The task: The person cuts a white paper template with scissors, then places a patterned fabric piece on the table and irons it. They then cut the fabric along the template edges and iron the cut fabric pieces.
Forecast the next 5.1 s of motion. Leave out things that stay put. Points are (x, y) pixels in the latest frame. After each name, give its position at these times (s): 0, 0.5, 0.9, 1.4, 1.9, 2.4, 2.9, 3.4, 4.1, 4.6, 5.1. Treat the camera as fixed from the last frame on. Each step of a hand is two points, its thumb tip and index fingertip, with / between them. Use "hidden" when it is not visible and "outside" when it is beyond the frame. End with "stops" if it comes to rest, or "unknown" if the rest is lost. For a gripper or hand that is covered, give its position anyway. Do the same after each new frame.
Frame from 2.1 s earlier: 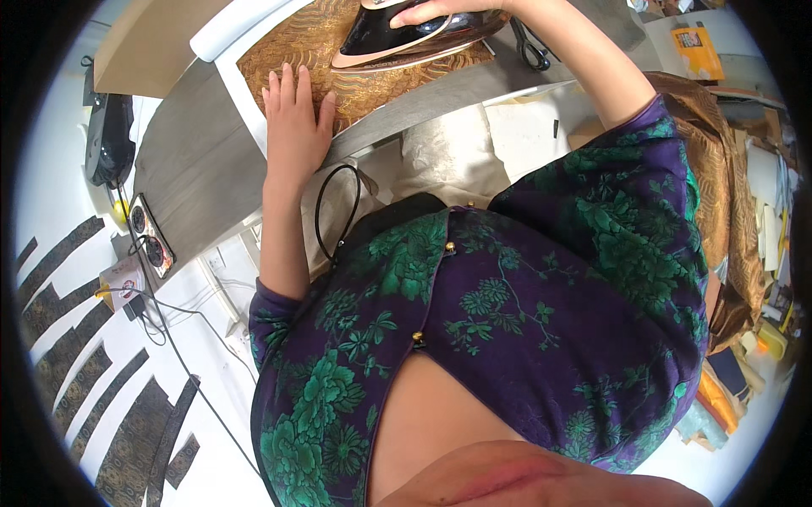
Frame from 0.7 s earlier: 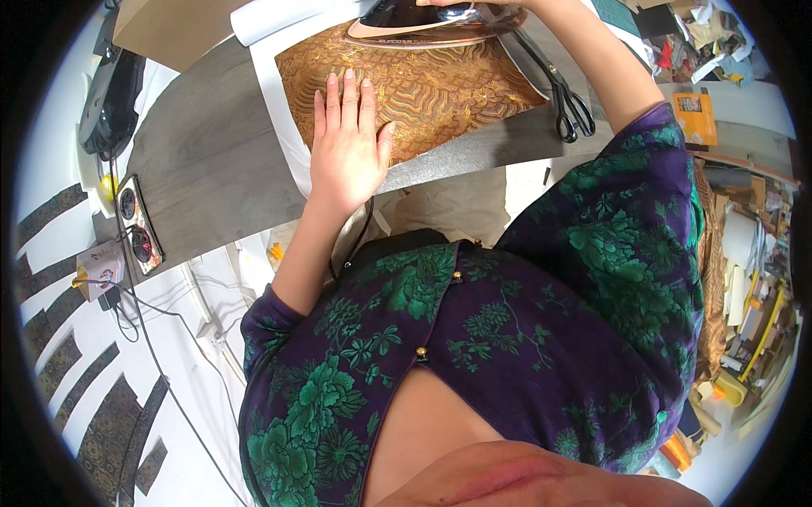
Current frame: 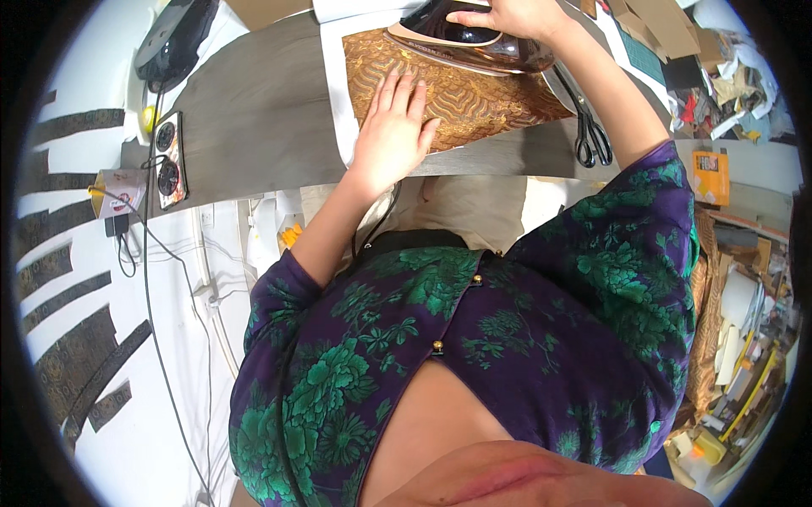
black and copper steam iron: (467, 38) (416, 33) hidden (151, 16) (170, 11) stops
black tailor's scissors: (584, 119) (584, 119) (584, 119) (584, 119) (584, 119) (587, 121) (621, 134) (603, 120) (594, 126) (580, 112) (574, 107)
gold patterned fabric piece: (450, 99) (468, 94) (464, 80) (402, 81) (460, 92) (438, 110) (434, 118) (418, 131) (435, 147) stops
roll of white backing paper: (355, 8) (355, 8) (355, 8) (355, 8) (355, 8) (453, 25) (478, 35) (445, 40) (458, 39) stops
left hand: (434, 119)/(420, 84) (452, 127)/(445, 90) (472, 145)/(461, 95) (470, 165)/(465, 121) (465, 158)/(467, 115) (448, 168)/(451, 126) (456, 190)/(498, 159) (449, 70)/(451, 57) (465, 121)/(472, 76) (469, 140)/(487, 100) (471, 145)/(492, 109)
right hand: (454, 20)/(498, 6) (406, 20)/outside unknown

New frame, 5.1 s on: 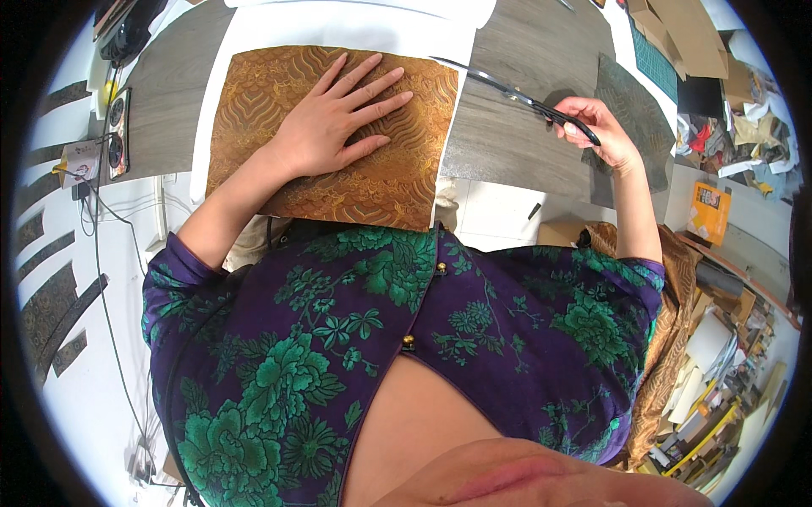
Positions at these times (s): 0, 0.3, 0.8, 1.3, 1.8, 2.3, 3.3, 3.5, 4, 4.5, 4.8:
black tailor's scissors: (528, 101) (527, 98) (527, 94) (521, 85) (511, 76) (495, 64) (473, 54) (462, 46) (461, 45) (463, 45) (450, 40)
gold patterned fabric piece: (335, 137) (335, 137) (335, 133) (334, 129) (334, 125) (334, 121) (340, 118) stops
right hand: (563, 126)/(551, 116) (562, 123)/(550, 111) (559, 121)/(550, 108) (556, 112)/(545, 99) (553, 105)/(541, 93) (542, 96)/(531, 83) (519, 81)/(510, 72) (509, 71)/(499, 64) (509, 69)/(500, 67) (511, 74)/(505, 68) (507, 63)/(491, 59)

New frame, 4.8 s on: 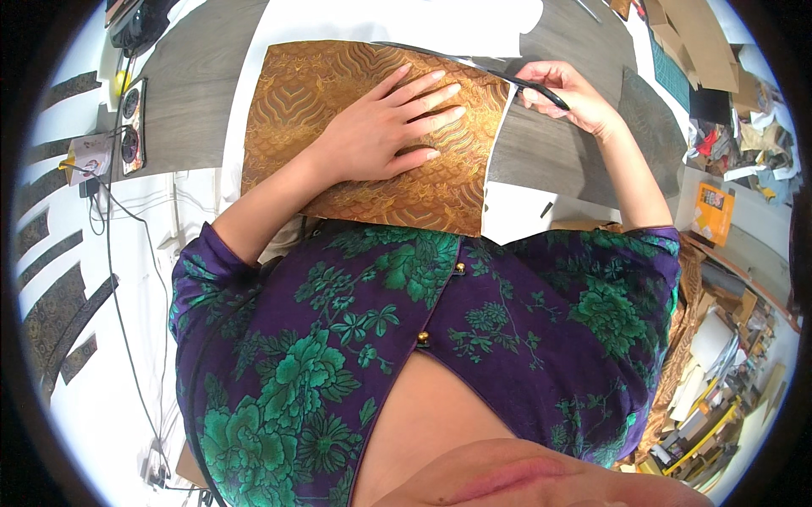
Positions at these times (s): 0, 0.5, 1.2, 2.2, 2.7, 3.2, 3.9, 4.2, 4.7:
black tailor's scissors: (482, 68) (476, 66) (470, 60) (437, 43) (406, 32) (369, 29) (604, 15) (580, 68) (583, 66)
gold patterned fabric piece: (374, 134) (378, 132) (378, 132) (351, 124) (349, 121) (346, 119) (277, 89) (241, 61) (239, 55)
roll of white backing paper: (406, 15) (406, 15) (406, 15) (406, 15) (406, 15) (406, 15) (406, 15) (406, 15) outside
left hand: (433, 152)/(463, 110) (439, 152)/(470, 111) (451, 154)/(482, 116) (455, 146)/(486, 106) (461, 145)/(486, 105) (462, 144)/(486, 104) (344, 91)/(367, 54) (294, 23)/(305, 0) outside
right hand: (530, 93)/(514, 87) (517, 93)/(505, 83) (507, 81)/(497, 76) (477, 62)/(469, 57) (447, 52)/(438, 42) (404, 42)/(405, 32) (597, 56)/(602, 42) (576, 95)/(594, 90) (424, 33)/(428, 8)

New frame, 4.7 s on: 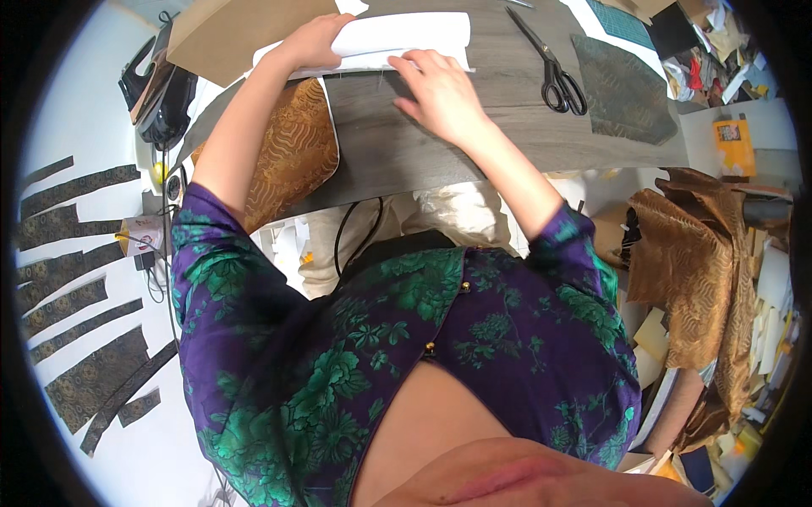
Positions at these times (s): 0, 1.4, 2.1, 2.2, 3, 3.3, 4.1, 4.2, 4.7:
gold patterned fabric piece: (624, 91) (654, 90) (494, 91) (475, 82) (452, 150) (451, 149) (459, 132) (457, 123) (430, 104)
roll of white backing paper: (368, 41) (417, 26) (289, 54) stops
left hand: (335, 52)/(354, 19) (406, 126)/(421, 82) outside (393, 1)/outside (371, 153)/(339, 114) (371, 152)/(338, 112) (362, 166)/(337, 135) (362, 167)/(337, 137) (367, 180)/(338, 155)
right hand: (412, 89)/(408, 67) (675, 82)/(681, 80) (584, 26)/(566, 2) (568, 65)/(553, 51) (526, 118)/(542, 88) (535, 124)/(549, 95) (541, 137)/(561, 120) (543, 140)/(562, 123) (550, 153)/(569, 134)

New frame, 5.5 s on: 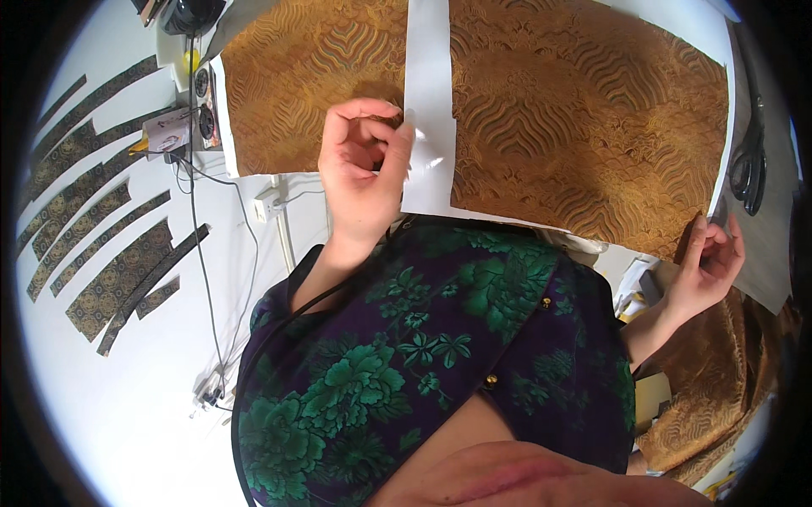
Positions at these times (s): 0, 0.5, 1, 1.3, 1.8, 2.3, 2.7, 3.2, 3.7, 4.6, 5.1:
gold patterned fabric piece: (311, 86) (297, 59) (298, 36) (298, 36) (298, 36) (298, 36) (298, 36) (298, 36) (281, 49) (307, 43) (302, 26)
gold patterned fabric piece: (584, 117) (576, 125) (596, 138) (587, 138) (587, 148) (559, 129) (564, 103) (577, 80) (578, 85) (578, 98) (578, 98)
left hand: (406, 132)/(387, 109) (373, 59)/(364, 28) (511, 182)/(554, 107) (512, 185)/(550, 104) (514, 184)/(548, 105) (487, 189)/(537, 149) (493, 176)/(532, 137) (495, 173)/(521, 141) (303, 70)/(301, 69) (363, 91)/(350, 57) (450, 87)/(457, 38)
right hand: (702, 220)/(730, 215) (697, 221)/(727, 216) (669, 221)/(705, 229) (638, 245)/(652, 240) (669, 242)/(691, 245) (628, 231)/(651, 217) (616, 204)/(633, 185) (612, 210)/(638, 190) (604, 166)/(608, 149) (470, 112)/(465, 107) (739, 160)/(741, 146)

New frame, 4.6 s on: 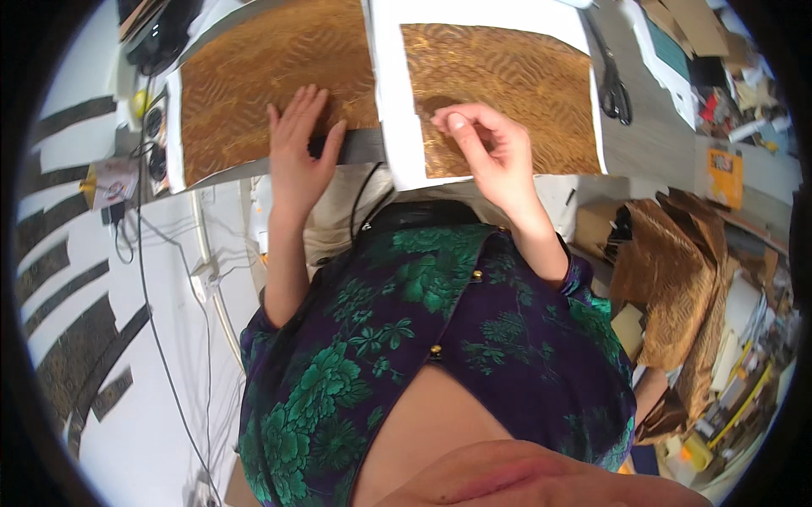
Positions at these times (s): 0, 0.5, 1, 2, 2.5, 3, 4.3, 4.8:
black and copper steam iron: (137, 15) (137, 15) (137, 15) outside (146, 10) (592, 22) (516, 122) (512, 132)
gold patterned fabric piece: (505, 99) (505, 99) (498, 101) (463, 67) (457, 56) (511, 104) (463, 128) (463, 130)
left hand: (337, 124)/(325, 94) (431, 103)/(437, 66) (453, 139)/(477, 86) (503, 142)/(500, 88) (504, 162)/(499, 90) (459, 117)/(465, 89) (397, 94)/(415, 65) (393, 91)/(414, 64)
right hand: (454, 116)/(444, 117) (618, 104)/(617, 95) (569, 45)/(581, 34) unknown

